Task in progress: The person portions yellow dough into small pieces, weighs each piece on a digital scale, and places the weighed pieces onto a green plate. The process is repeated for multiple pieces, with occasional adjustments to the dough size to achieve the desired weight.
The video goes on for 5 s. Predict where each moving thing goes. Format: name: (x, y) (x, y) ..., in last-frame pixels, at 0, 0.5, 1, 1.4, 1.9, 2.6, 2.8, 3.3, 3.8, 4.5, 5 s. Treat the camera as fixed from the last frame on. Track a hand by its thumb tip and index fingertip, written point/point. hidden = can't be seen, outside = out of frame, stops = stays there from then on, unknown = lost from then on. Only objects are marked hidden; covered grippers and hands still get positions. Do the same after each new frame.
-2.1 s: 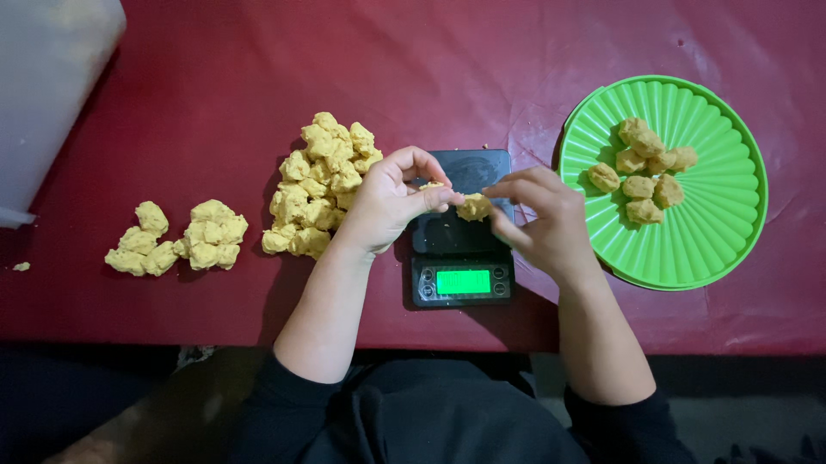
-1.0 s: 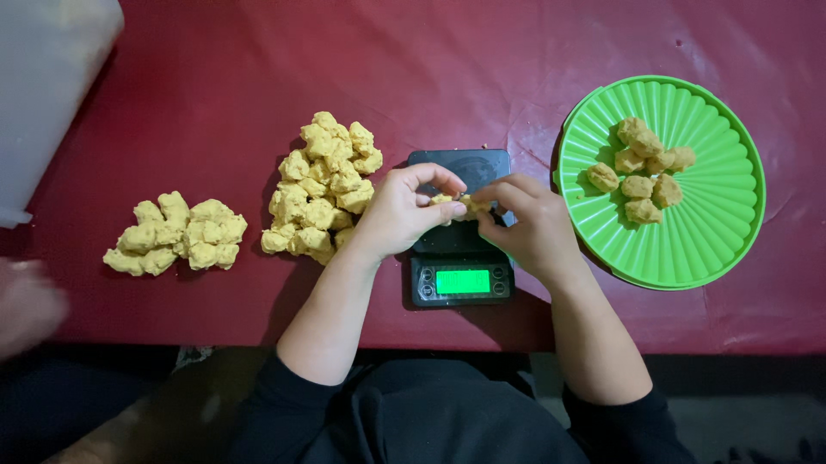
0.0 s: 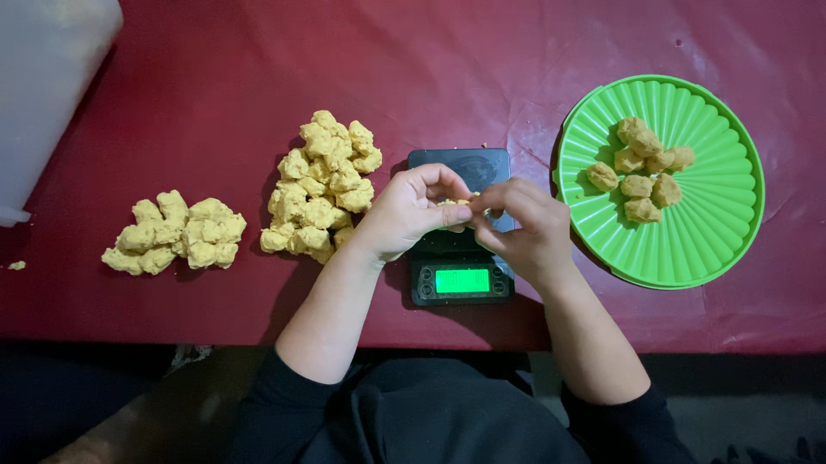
small yellow dough lump: (450, 204) (434, 176) (429, 173) (348, 132) (285, 128) (308, 127) (314, 126) (346, 130) (364, 141) (451, 196) (449, 197)
yellow dough piece: (471, 205) (469, 206) (563, 183) (693, 139) (668, 124) stops
yellow dough piece: (360, 137) (360, 137) (360, 137) (360, 137) (360, 137) (360, 137) (361, 129) (412, 149) (472, 175) stops
left hand: (471, 212)/(469, 192) (441, 176)/(435, 163) (436, 171)/(429, 159) (345, 128)/(332, 123) (278, 116)/(267, 105) (306, 113)/(293, 103) (311, 113)/(300, 104) (345, 118)/(336, 111) (379, 127)/(373, 120) (460, 213)/(462, 161) (465, 209)/(463, 170)
right hand: (474, 206)/(470, 206) (465, 221)/(464, 199) (566, 163)/(558, 164) (671, 124)/(690, 125) (340, 148)/(318, 96) (377, 128)/(360, 99) (366, 144)/(358, 109) (423, 132)/(423, 103) (469, 156)/(471, 145) (467, 205)/(449, 188) (464, 202)/(452, 198)

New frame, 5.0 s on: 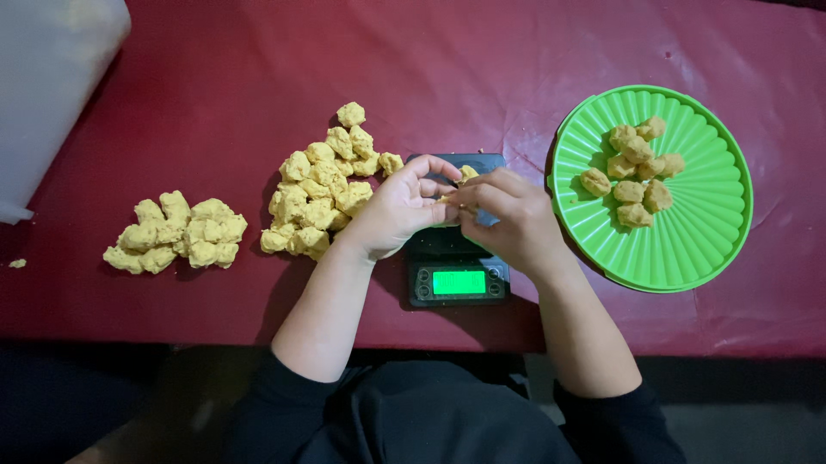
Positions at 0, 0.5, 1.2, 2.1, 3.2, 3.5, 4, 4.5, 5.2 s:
small yellow dough lump: (447, 200) (418, 170) (416, 171) (408, 164) (359, 142) (356, 140) (414, 159) (447, 186) (445, 189)
yellow dough piece: (467, 177) (467, 182) (469, 183) (565, 161) (764, 142) stops
yellow dough piece: (391, 164) (391, 164) (391, 164) (391, 164) (391, 164) (420, 176) (469, 197) stops
left hand: (461, 212)/(460, 174) (432, 170)/(423, 149) (435, 169)/(426, 155) (425, 164)/(417, 148) (369, 139)/(362, 127) (371, 136)/(363, 127) (422, 161)/(419, 145) (460, 197)/(454, 174) (449, 197)/(456, 161)
right hand: (460, 205)/(448, 201) (471, 185)/(467, 171) (492, 180)/(491, 145) (566, 143)/(572, 138) (421, 176)/(415, 144) (384, 168)/(386, 142) (467, 183)/(461, 171) (463, 198)/(450, 188) (491, 186)/(493, 174)

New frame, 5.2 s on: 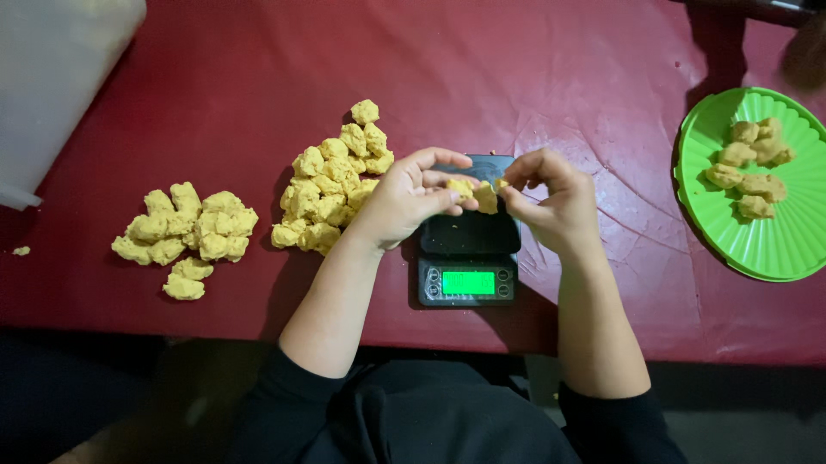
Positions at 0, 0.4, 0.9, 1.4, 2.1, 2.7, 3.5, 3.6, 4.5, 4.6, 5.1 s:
small yellow dough lump: (460, 189) (458, 185) (463, 192) (461, 200) (451, 186) (448, 185) (447, 183) (447, 182) (435, 171) stops
yellow dough piece: (485, 198) (485, 198) (485, 198) (485, 198) (483, 198) (483, 198) (533, 179) (528, 192) hidden hidden hidden
left hand: (463, 197)/(471, 162) (461, 189)/(468, 167) (477, 198)/(474, 182) (476, 212)/(474, 192) (463, 191)/(461, 171) (461, 193)/(459, 173) (461, 192)/(458, 171) (461, 190)/(457, 170) (449, 177)/(443, 158) stops
right hand: (504, 188)/(508, 176) (502, 190)/(500, 182) (477, 202)/(475, 191) (474, 205)/(476, 203) (495, 189)/(494, 189) (490, 194)/(495, 178) (519, 184)/(521, 163) (523, 179)/(522, 175) (502, 170)/(496, 193) (503, 168)/(497, 194) (505, 173)/(492, 181)

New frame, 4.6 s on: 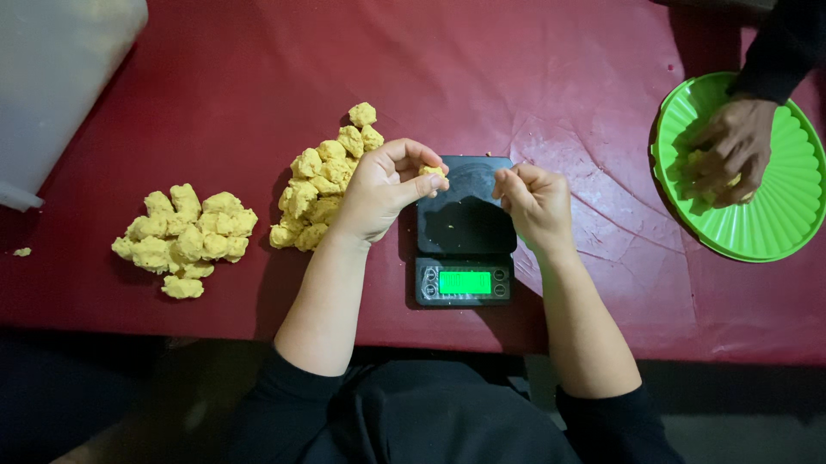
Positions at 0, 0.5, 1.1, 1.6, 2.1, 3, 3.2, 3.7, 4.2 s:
small yellow dough lump: (431, 173) (434, 173) (436, 174) (433, 173) (390, 146) (397, 147) (384, 140) (396, 146) (448, 188)
yellow dough piece: hidden hidden hidden hidden (398, 190) (455, 188) (456, 188) (459, 189) (463, 199)
left hand: (446, 178)/(441, 159) (448, 180)/(442, 161) (449, 181)/(444, 161) (449, 180)/(442, 160) (406, 148)/(396, 132) (412, 149)/(400, 136) (400, 142)/(389, 131) (410, 146)/(397, 134) (463, 191)/(454, 172)
right hand: (500, 169)/(494, 194) (502, 173)/(489, 182) (502, 176)/(490, 170) (508, 177)/(501, 159) (570, 162)/(594, 128) (441, 198)/(449, 168) (401, 204)/(394, 191) (453, 190)/(449, 185) (466, 213)/(454, 182)

